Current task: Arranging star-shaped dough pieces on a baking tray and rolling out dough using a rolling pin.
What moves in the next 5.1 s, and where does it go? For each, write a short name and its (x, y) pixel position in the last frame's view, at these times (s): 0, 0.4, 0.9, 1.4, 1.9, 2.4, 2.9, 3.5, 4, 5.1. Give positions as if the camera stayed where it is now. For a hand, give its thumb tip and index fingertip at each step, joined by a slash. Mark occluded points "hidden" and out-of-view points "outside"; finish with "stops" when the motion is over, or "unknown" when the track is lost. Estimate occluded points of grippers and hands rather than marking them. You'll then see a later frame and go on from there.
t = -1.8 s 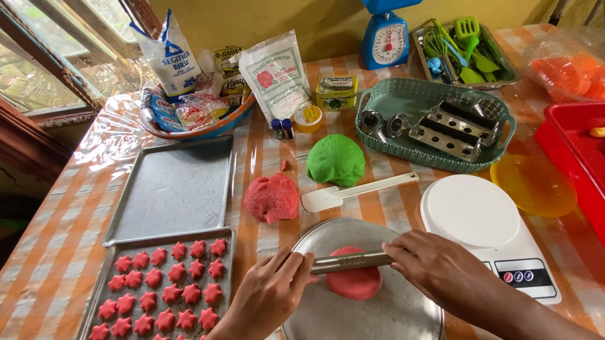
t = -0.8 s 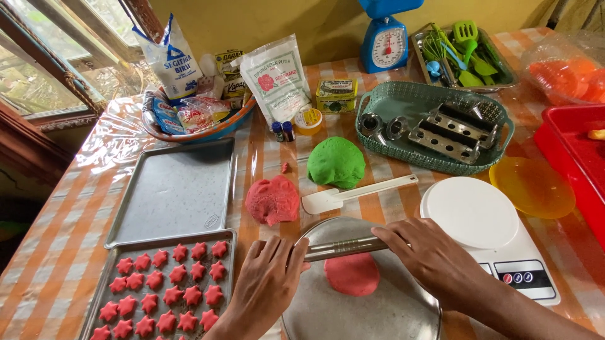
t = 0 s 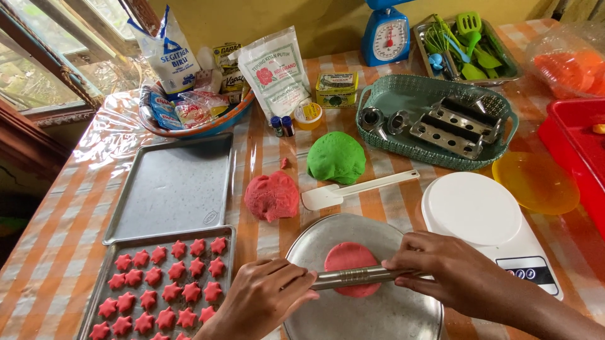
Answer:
metal rolling pin: (354, 277) (357, 284) (355, 292) (352, 278) (352, 272) (352, 267) (351, 264) (347, 252) (347, 249) (357, 287)
left hand: (317, 294)/(312, 281) (325, 303)/(312, 288) (326, 313)/(309, 300) (320, 288)/(316, 274) (320, 287)/(314, 273) (317, 281)/(312, 270) (319, 279)/(315, 255) (314, 263)/(311, 248) (308, 263)/(307, 243) (329, 305)/(317, 286)
right hand: (398, 286)/(382, 272) (401, 295)/(385, 280) (400, 298)/(400, 290) (395, 283)/(380, 269) (392, 282)/(384, 264) (394, 278)/(387, 265) (395, 275)/(381, 249) (397, 254)/(376, 232) (419, 256)/(373, 236) (394, 298)/(377, 270)

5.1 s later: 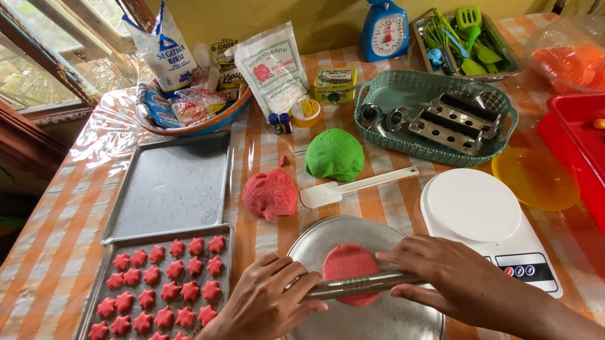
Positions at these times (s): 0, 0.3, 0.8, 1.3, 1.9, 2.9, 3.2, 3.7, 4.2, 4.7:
metal rolling pin: (356, 284) (357, 293) (361, 303) (354, 285) (354, 276) (351, 261) (348, 252) (346, 244) (341, 239) (348, 263)
left hand: (328, 303)/(316, 284) (330, 308)/(308, 299) (336, 323)/(308, 312) (330, 300)/(317, 283) (324, 288)/(315, 275) (314, 272)/(312, 263) (315, 266)/(312, 246) (308, 256)/(308, 237) (297, 257)/(302, 231) (312, 279)/(309, 258)
right hand: (394, 295)/(376, 268) (397, 301)/(395, 290) (399, 314)/(399, 295) (396, 294)/(381, 271) (393, 284)/(380, 262) (391, 270)/(385, 258) (389, 260)/(378, 235) (391, 249)/(378, 228) (420, 243)/(375, 218) (393, 265)/(377, 246)

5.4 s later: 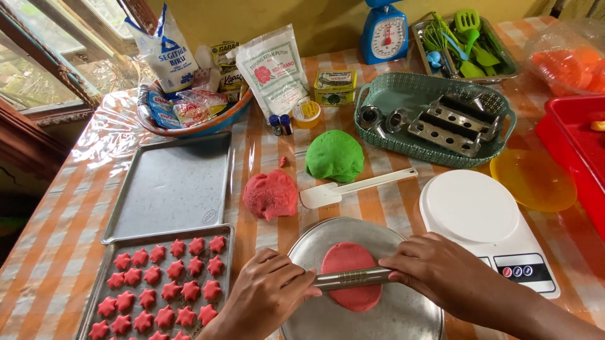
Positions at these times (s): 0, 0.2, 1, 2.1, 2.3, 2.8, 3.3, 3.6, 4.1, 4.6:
metal rolling pin: (353, 279) (354, 285) (357, 302) (354, 283) (350, 276) (349, 269) (348, 261) (346, 253) (344, 245) (342, 241)
left hand: (322, 288)/(313, 277) (324, 300)/(312, 290) (334, 318)/(310, 307) (326, 301)/(311, 290) (324, 288)/(314, 277) (320, 281)/(316, 266) (319, 275)/(313, 262) (315, 265)/(310, 247) (309, 254)/(308, 239) (302, 254)/(305, 234)
right hand: (390, 279)/(378, 268) (393, 291)/(385, 283) (397, 313)/(396, 300) (392, 289)/(391, 280) (389, 278)/(381, 266) (385, 276)/(376, 259) (384, 269)/(378, 256) (389, 260)/(373, 235) (387, 250)/(373, 228) (409, 251)/(374, 227)

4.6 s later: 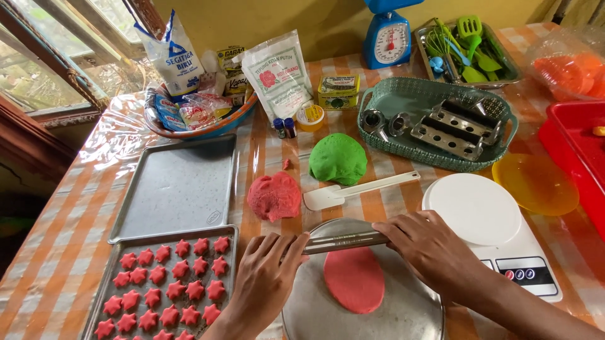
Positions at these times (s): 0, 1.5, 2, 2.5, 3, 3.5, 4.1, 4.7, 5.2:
metal rolling pin: (344, 242) (356, 283) (353, 273) (354, 285) (357, 297) (354, 286) (352, 275) (349, 264) (352, 270)
left hand: (305, 255)/(308, 235) (323, 295)/(316, 288) (320, 287)/(316, 268) (327, 306)/(317, 282) (332, 316)/(314, 300) (332, 302)/(321, 282) (325, 289)/(317, 273) (320, 277)/(314, 263) (320, 283)/(315, 272)
right hand: (410, 252)/(376, 229) (394, 289)/(383, 278) (393, 285)/(375, 263) (396, 297)/(384, 278) (397, 306)/(398, 294) (393, 293)/(381, 278) (391, 280)/(382, 268) (386, 270)/(379, 252) (390, 275)/(389, 267)

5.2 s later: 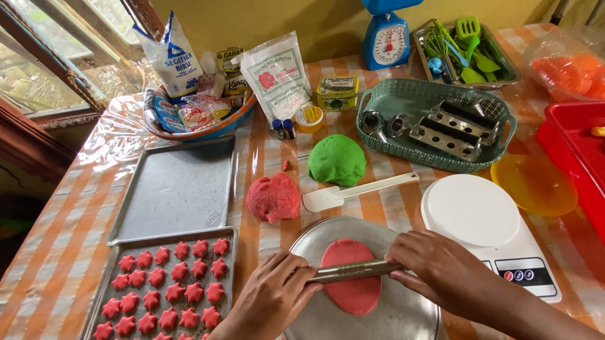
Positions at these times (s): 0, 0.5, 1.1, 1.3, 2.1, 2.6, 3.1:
metal rolling pin: (352, 271) (351, 266) (347, 259) (347, 258) (345, 244) (344, 237) (348, 246)
left hand: (319, 285)/(315, 274) (324, 287)/(312, 264) (319, 275)/(310, 254) (316, 271)/(311, 263) (308, 258)/(307, 240) (301, 253)/(304, 235) (304, 265)/(306, 244)
right hand: (390, 276)/(389, 268) (392, 283)/(381, 252) (387, 267)/(376, 239) (384, 263)/(382, 255) (387, 248)/(384, 240) (396, 238)/(381, 227) (410, 248)/(383, 235)

